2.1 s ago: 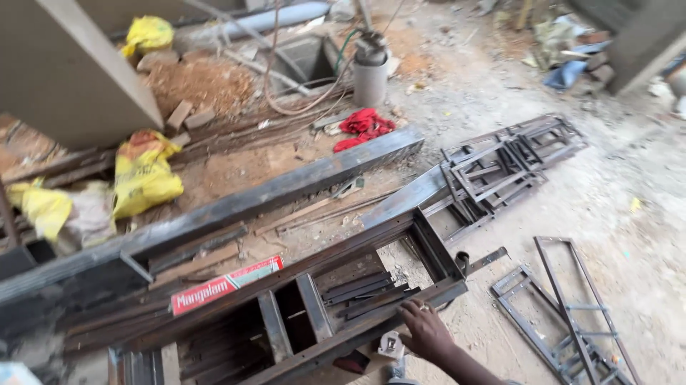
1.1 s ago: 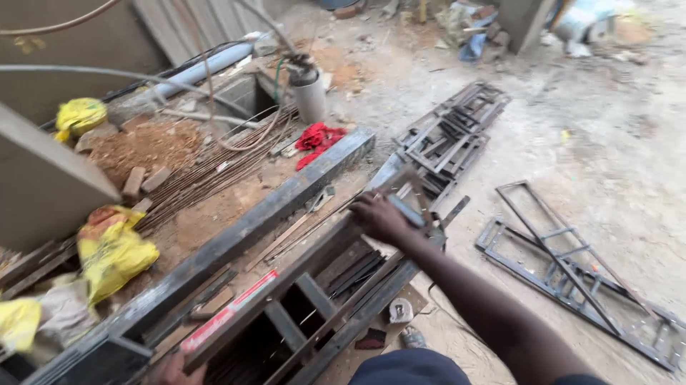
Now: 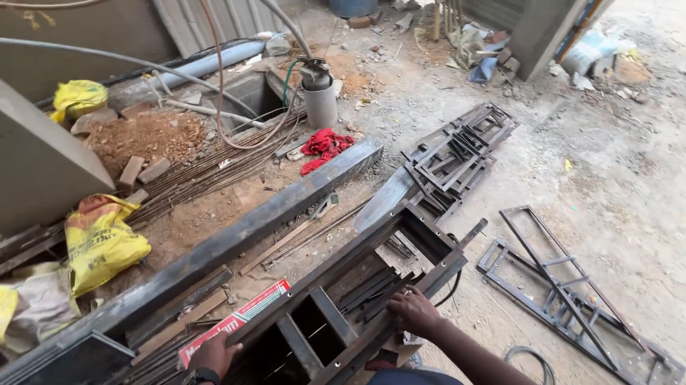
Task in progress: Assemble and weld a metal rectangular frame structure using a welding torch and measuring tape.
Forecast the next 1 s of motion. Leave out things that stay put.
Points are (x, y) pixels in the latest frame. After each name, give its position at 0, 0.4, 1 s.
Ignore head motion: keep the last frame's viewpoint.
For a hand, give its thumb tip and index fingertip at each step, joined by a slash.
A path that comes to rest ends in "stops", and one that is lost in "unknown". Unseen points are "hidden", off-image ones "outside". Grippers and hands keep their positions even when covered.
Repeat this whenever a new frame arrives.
left hand: (241, 344)/(227, 334) (238, 348)/(225, 342) outside/(209, 377)
right hand: (398, 316)/(388, 306) (394, 322)/(392, 316) (417, 357)/(421, 323)

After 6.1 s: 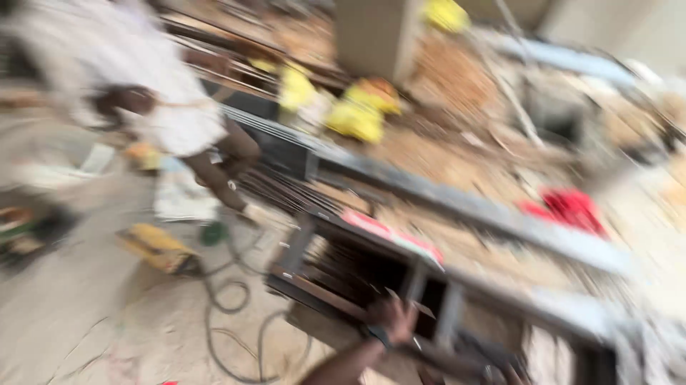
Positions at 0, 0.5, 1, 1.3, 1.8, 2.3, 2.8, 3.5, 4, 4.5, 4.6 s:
short steel crossbar: (413, 289) (422, 285) (432, 292) (434, 290) (430, 291) (427, 290) (424, 292) (432, 281) stops
silver tape measure: hidden hidden hidden (531, 312) (508, 293) (506, 294) (501, 294) (498, 331) stops
left hand: (411, 298)/(395, 302) (421, 306)/(405, 309) (431, 309)/(415, 315) (436, 308)/(420, 311) (433, 307)/(417, 312) (428, 307)/(412, 313) (425, 308)/(409, 315) (430, 305)/(415, 311) (428, 309)/(413, 321) stops

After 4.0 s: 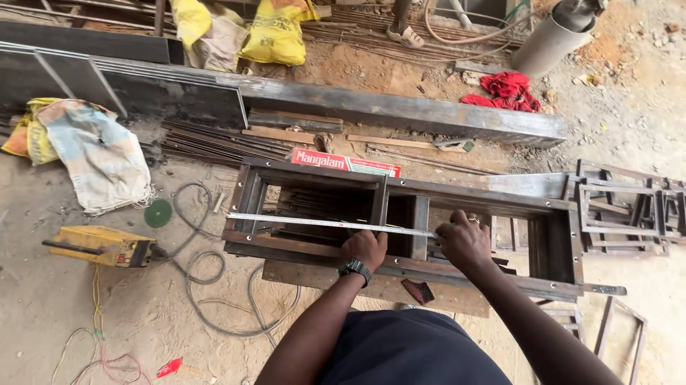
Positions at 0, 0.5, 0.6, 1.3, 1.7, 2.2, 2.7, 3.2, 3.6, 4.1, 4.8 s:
silver tape measure: (447, 237) (447, 237) (447, 236) (465, 321) (460, 298) hidden hidden hidden hidden (462, 296) (462, 296)
left hand: (384, 232)/(373, 246) (384, 233)/(374, 248) (384, 234)/(374, 249) (382, 228)/(370, 237) (383, 228)/(370, 237) (386, 228)/(373, 236) (385, 227)/(372, 235) (387, 229)/(374, 237) (386, 232)/(373, 238) (380, 224)/(366, 233) (383, 229)/(370, 238)
right hand: (442, 237)/(438, 234) (437, 238)/(438, 234) (438, 238)/(438, 234) (461, 314)/(463, 305) (453, 296)/(466, 297) (399, 187)/(392, 192) (385, 180)/(384, 183) (388, 181)/(389, 184) (402, 196)/(400, 198) (601, 246)/(611, 245) (582, 267)/(594, 264)

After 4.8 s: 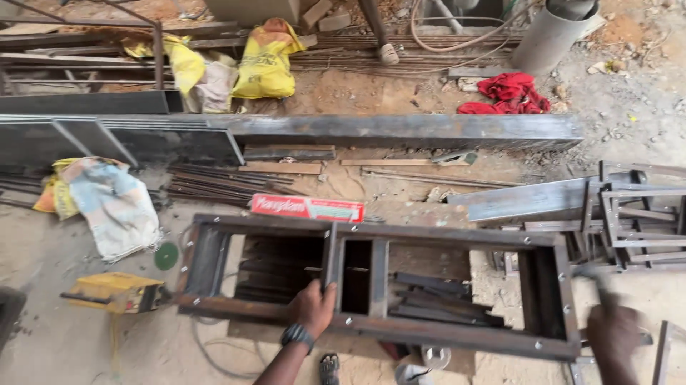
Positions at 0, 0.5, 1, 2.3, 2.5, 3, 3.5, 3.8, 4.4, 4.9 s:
welding electrode holder with rod: (609, 310) outside outside outside outside outside outside outside outside outside
left hand: (332, 286)/(323, 295) (341, 277)/(332, 284) (336, 290)/(328, 293) (332, 295)/(323, 299) stops
right hand: (594, 310)/(611, 306) outside outside outside outside outside outside outside outside outside/(393, 380)

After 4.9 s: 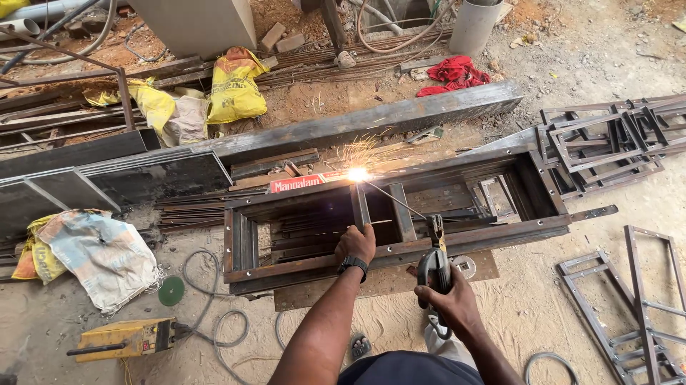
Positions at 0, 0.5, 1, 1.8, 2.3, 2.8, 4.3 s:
welding electrode holder with rod: (437, 272) (441, 271) (445, 276) (460, 286) (474, 297) (496, 330) (482, 362)
left hand: (368, 224)/(360, 235) (367, 223)/(358, 234) (367, 224)/(360, 236) (367, 223)/(358, 234) (366, 219)/(360, 234) (358, 247)/(358, 240) (335, 214)/(347, 225)
right hand: (418, 290)/(439, 267) (422, 289)/(449, 262) (424, 294)/(449, 273) (439, 304)/(464, 285) (450, 319)/(479, 296) (467, 365)/(504, 316) outside/(493, 349)

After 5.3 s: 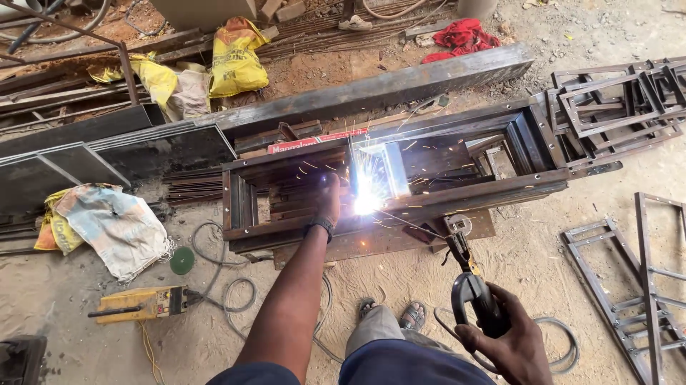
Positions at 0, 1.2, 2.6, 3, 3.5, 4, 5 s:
welding electrode holder with rod: (478, 299) (493, 281) (494, 281) (489, 282) (489, 283) (485, 286) (473, 290)
right hand: (460, 327)/(491, 290) (486, 298)/(502, 271) (486, 296)/(505, 270) (479, 302)/(503, 271) (479, 300)/(501, 272) (473, 308)/(500, 276) (455, 327)/(483, 281)

